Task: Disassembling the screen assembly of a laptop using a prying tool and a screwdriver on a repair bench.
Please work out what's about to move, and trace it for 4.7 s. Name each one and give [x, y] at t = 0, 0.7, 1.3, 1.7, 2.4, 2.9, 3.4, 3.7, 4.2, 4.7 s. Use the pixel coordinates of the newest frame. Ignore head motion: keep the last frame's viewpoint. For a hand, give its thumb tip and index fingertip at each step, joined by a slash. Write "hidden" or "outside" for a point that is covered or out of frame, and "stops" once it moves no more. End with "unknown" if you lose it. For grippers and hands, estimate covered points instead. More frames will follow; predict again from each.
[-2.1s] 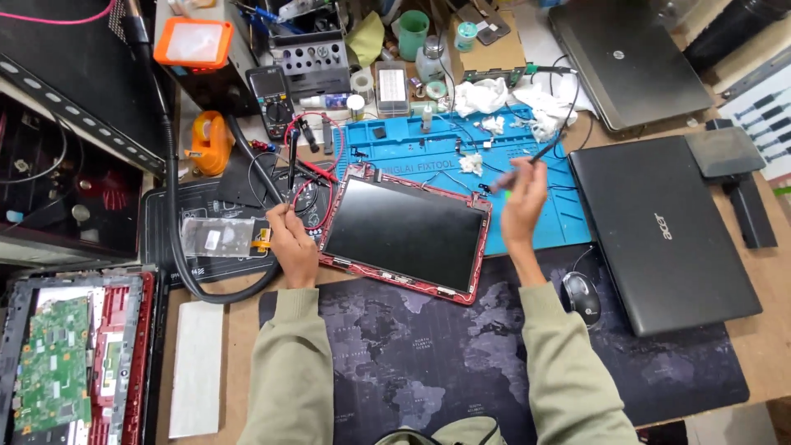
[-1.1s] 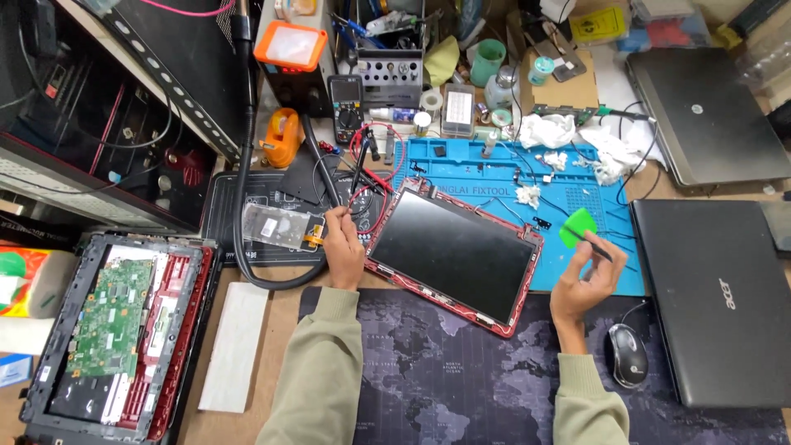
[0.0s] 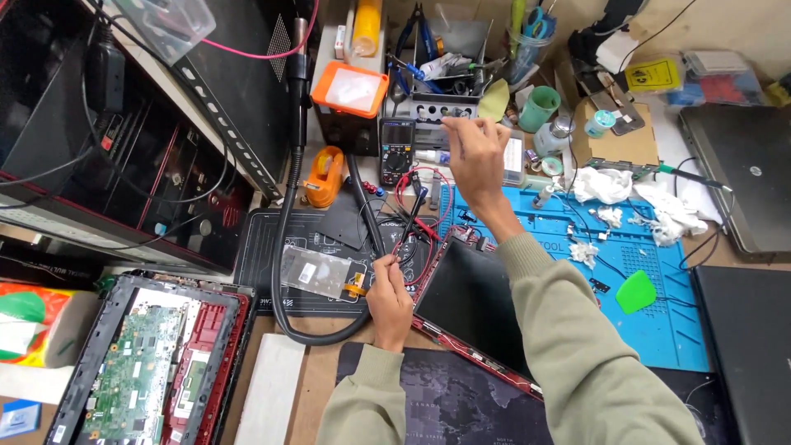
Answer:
long black-handled screwdriver: [407, 227] [406, 228] [407, 227] [408, 226] [444, 249] [497, 297] stops
short dark precision tool: [435, 121] [452, 119] hidden hidden hidden hidden hidden hidden hidden hidden
left hand: [394, 269]/[399, 261] [393, 269]/[399, 261] [396, 269]/[399, 262] [394, 268]/[398, 263] [417, 280]/[421, 270] [465, 310]/[465, 304] [417, 280]/[426, 284] stops
right hand: [446, 125]/[444, 125] [455, 117]/[454, 119] [450, 109]/[449, 113] [430, 115]/[436, 123] [466, 290]/[464, 257] [514, 295]/[505, 285] [514, 295]/[516, 285] [522, 291]/[518, 283] stops

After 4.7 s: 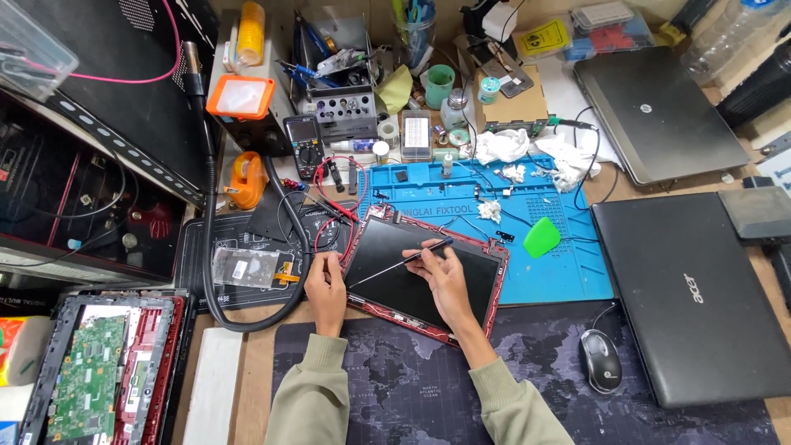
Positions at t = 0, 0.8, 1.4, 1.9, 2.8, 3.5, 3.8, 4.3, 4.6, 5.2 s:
red laptop screen assembly: [423, 277] [423, 277] [426, 273] [437, 292] stops
long black-handled screwdriver: [400, 263] [401, 261] [404, 264] [424, 275] [428, 275] [414, 203] [372, 208] [365, 205] stops
left hand: [330, 257]/[342, 259] [328, 259]/[334, 257] [338, 266]/[346, 256] [352, 299]/[362, 288] [350, 243]/[361, 239] [357, 246]/[360, 234] [363, 246]/[364, 234] stops
right hand: [426, 251]/[425, 243] [425, 252]/[425, 243] [428, 253]/[430, 243] [449, 263]/[450, 253] [453, 264]/[451, 254] [415, 206]/[445, 177] [374, 208]/[381, 183] [358, 209]/[363, 185] [345, 194]/[351, 180] [349, 193]/[358, 175]

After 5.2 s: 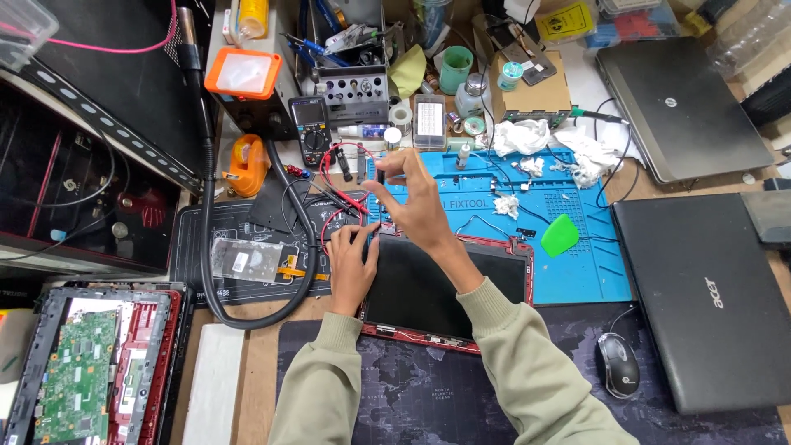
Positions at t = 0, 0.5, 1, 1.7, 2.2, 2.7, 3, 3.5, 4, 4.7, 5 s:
long black-handled screwdriver: [381, 194] [385, 195] [385, 193] [384, 195] [385, 197] [386, 199] [389, 198] [403, 199] [492, 202] [573, 235] [572, 233]
right hand: [367, 184]/[379, 165] [380, 182]/[383, 169] [379, 184]/[379, 167] [374, 191]/[381, 170] [383, 188]/[381, 174] [382, 193]/[385, 172] [393, 187]/[398, 163] [408, 190]/[417, 164] [489, 204]/[480, 200] [575, 220]/[562, 213] [573, 221]/[558, 215]

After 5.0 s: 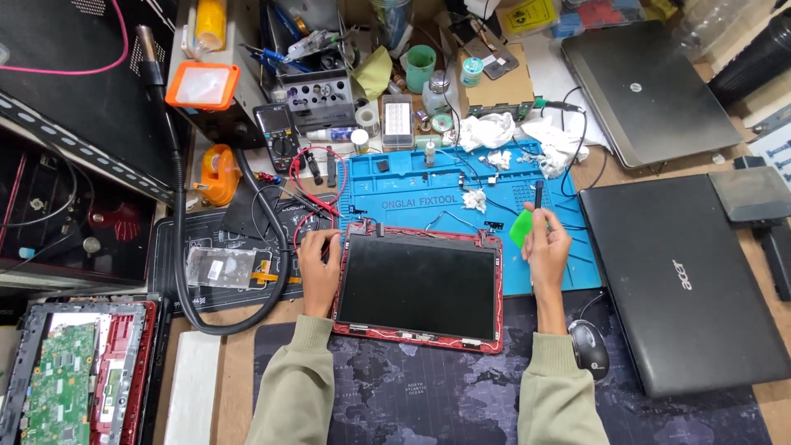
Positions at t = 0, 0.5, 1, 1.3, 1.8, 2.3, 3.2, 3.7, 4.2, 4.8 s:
left hand: [335, 237]/[343, 235] [412, 206]/[406, 209] [440, 178]/[439, 178] [441, 178]/[439, 177] [434, 192]/[442, 186] [432, 195]/[446, 184] [429, 192]/[442, 186] [430, 194]/[443, 185] [423, 196]/[448, 185] [426, 195]/[453, 176]

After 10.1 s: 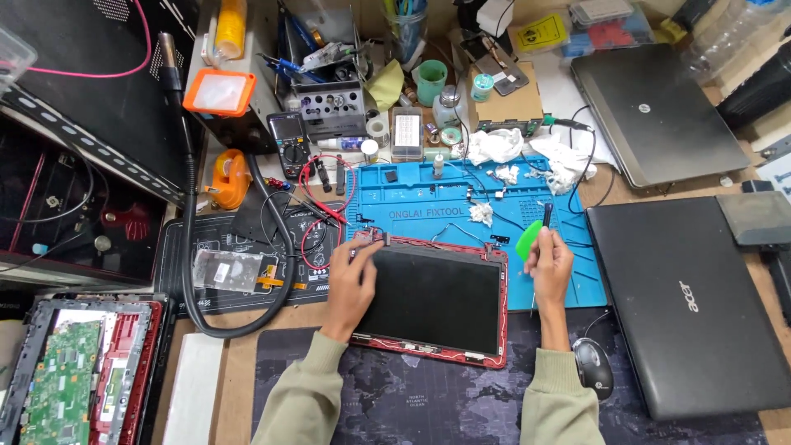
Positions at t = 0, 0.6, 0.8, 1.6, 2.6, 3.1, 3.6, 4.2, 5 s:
red laptop screen assembly: [428, 299] [428, 299] [428, 299] [428, 296] [421, 281] stops
long black-handled screwdriver: [541, 250] [541, 256] [542, 255] [531, 294] [504, 239] [502, 254] [380, 323] [370, 331] [547, 244]
left hand: [367, 260]/[383, 245] [346, 274]/[355, 253] [348, 273]/[357, 253] [349, 289]/[347, 261] [343, 312]/[346, 289] [336, 319]/[342, 298] [340, 336]/[350, 315] [352, 347]/[356, 338] [354, 348]/[357, 330]
right hand: [545, 230]/[531, 250] [546, 234]/[532, 256] [546, 233]/[532, 256] [527, 269]/[511, 280] [500, 213]/[490, 233] [514, 235]/[515, 224] [383, 324]/[398, 298] [370, 336]/[378, 320] [566, 242]/[604, 247]

